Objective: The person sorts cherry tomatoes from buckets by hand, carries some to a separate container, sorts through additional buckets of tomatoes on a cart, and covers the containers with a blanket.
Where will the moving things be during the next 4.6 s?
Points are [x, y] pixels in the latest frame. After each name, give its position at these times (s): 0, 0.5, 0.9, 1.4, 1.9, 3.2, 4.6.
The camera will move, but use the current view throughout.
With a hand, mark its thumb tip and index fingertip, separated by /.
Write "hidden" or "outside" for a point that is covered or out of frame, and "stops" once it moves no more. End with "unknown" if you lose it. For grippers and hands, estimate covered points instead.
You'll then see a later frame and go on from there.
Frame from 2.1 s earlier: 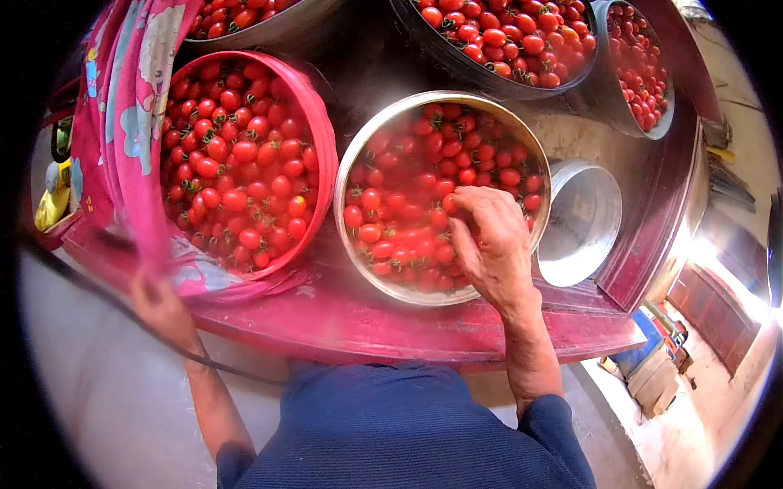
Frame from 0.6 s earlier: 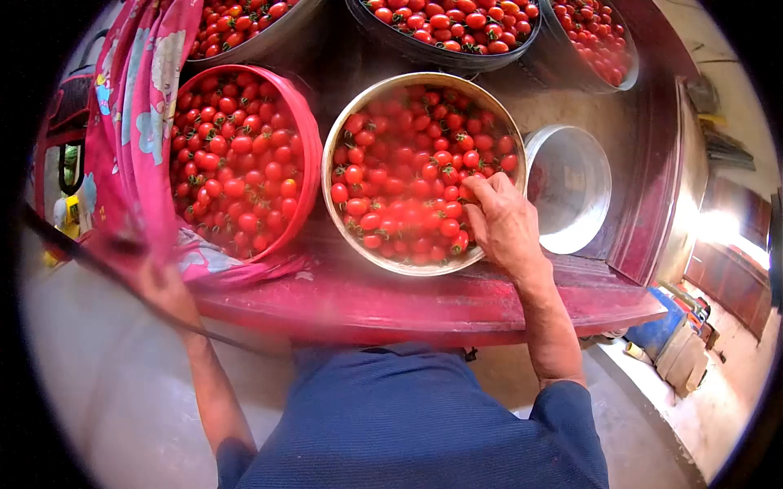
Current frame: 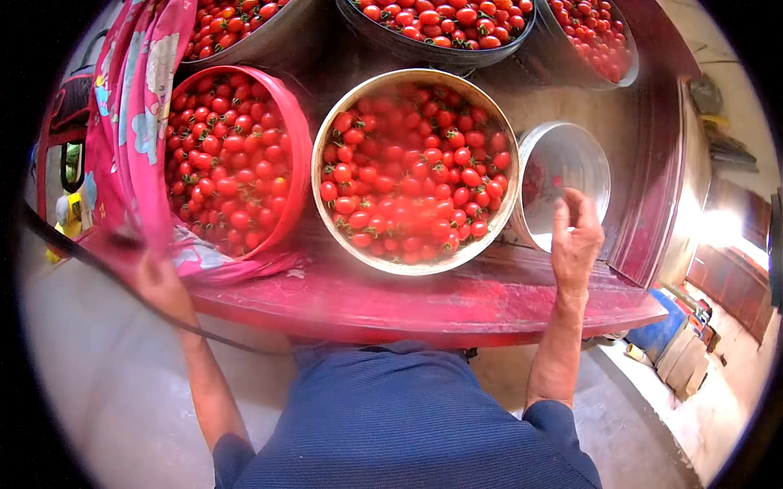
pink patterned blanket: [132, 116] [132, 116] [132, 116] [132, 116] [108, 151] [96, 135] [108, 123]
left hand: [161, 257]/[152, 249] [160, 255]/[151, 249] [159, 253]/[150, 248] [160, 255]/[147, 243] [139, 239]/[118, 205] [127, 217]/[121, 205] [133, 210]/[128, 202]
right hand: [560, 203]/[564, 193] [426, 234]/[433, 192] [394, 227]/[392, 188] [373, 244]/[360, 231] [397, 199]/[401, 180] [175, 267]/[170, 248] [181, 165]/[175, 146]

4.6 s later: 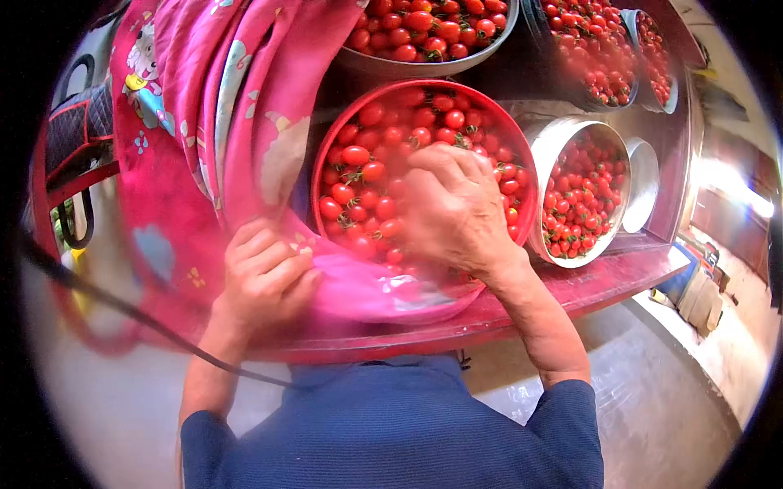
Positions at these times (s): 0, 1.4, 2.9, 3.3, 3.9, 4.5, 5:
pink patterned blanket: [220, 141] [221, 148] [231, 98] [225, 108] [219, 147] [217, 156] [217, 158]
red cherry tomato: hidden hidden [493, 235] [678, 218] hidden hidden hidden
left hand: [315, 270]/[304, 262] [314, 269]/[306, 265] [316, 263]/[308, 263] [315, 265]/[308, 268] [316, 265]/[305, 266] [309, 278]/[303, 279] [311, 276]/[302, 274]
right hand: [420, 204]/[414, 180] [409, 253]/[412, 227] [490, 237]/[500, 221] [671, 213]/[680, 213] [411, 255]/[411, 225] [404, 269]/[398, 244] [441, 219]/[449, 183]

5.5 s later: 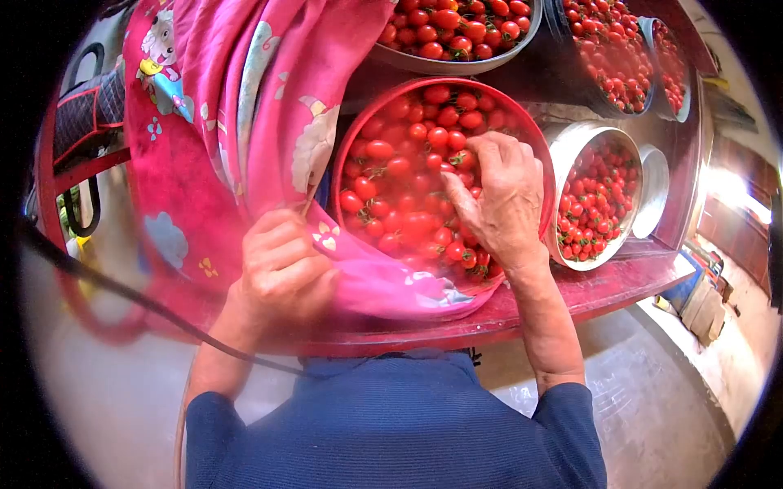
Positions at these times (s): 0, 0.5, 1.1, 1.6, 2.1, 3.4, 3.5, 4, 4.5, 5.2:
pink patterned blanket: [235, 141] [235, 141] [239, 100] [238, 101] [238, 119] stops
red cherry tomato: hidden hidden [430, 188] [674, 214] hidden hidden hidden hidden hidden hidden
left hand: [331, 265]/[324, 266] [331, 266]/[325, 266] [333, 266]/[322, 269] [374, 293]/[372, 267] outside [418, 210]/[436, 188] [415, 216]/[434, 195] [399, 247]/[430, 215] [397, 265]/[427, 231] [422, 211]/[439, 173]
right hand: [449, 177]/[473, 144] [441, 182]/[470, 145] [431, 198]/[438, 181] [671, 212]/[686, 209] [467, 174]/[485, 145] [467, 239]/[471, 215] [472, 243]/[475, 220] [477, 259]/[477, 242] [466, 279]/[472, 242] [460, 198]/[474, 166]

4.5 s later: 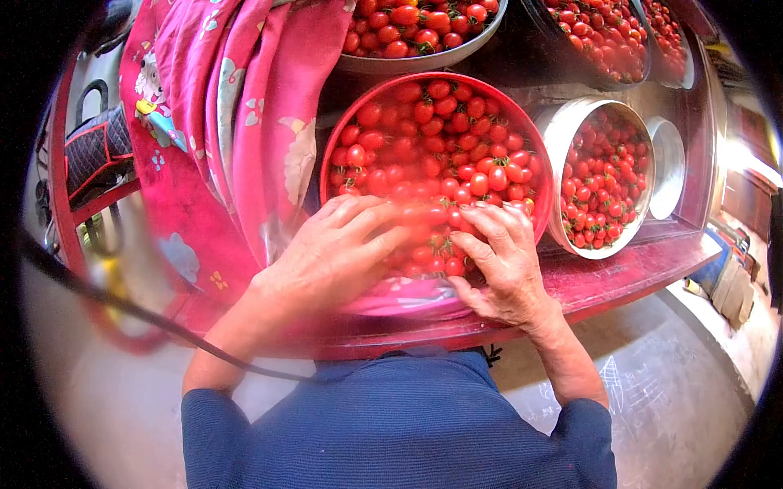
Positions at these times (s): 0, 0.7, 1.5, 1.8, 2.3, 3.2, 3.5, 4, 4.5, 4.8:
orange-red cherry tomato: hidden hidden [468, 176] [483, 238] [455, 278] hidden hidden hidden hidden hidden
yellow-orange cherry tomato: hidden hidden hidden hidden hidden hidden hidden hidden [412, 107] [433, 198]
left hand: [385, 266]/[407, 230] [403, 211]/[413, 171] [420, 198]/[433, 181] [405, 267]/[414, 252] [420, 297]/[435, 281] [366, 248]/[376, 239] [346, 226]/[351, 212] [304, 253]/[302, 246] [313, 245]/[314, 238] [352, 263]/[358, 258]
right hand: [460, 276]/[459, 238] [442, 194]/[450, 159] [463, 204]/[469, 182] [482, 246]/[488, 228] [459, 296]/[457, 275] [478, 281]/[473, 269] [497, 182]/[502, 172] outside [412, 127]/[408, 104] [430, 222]/[427, 192]

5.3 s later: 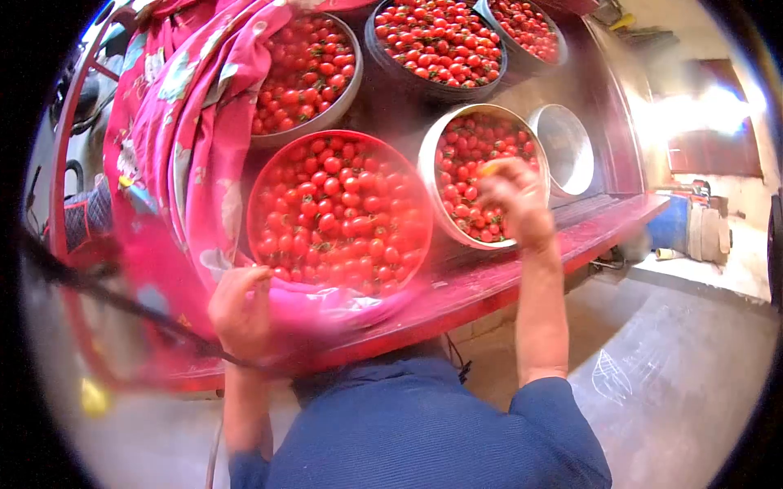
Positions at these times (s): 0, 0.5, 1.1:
pink patterned blanket: [181, 165] [170, 201] [160, 198]
left hand: [263, 279]/[265, 272] [209, 288]/[200, 277] [166, 297]/[151, 284]
right hand: [483, 180]/[481, 170] [487, 176]/[488, 173] [260, 247]/[269, 230]

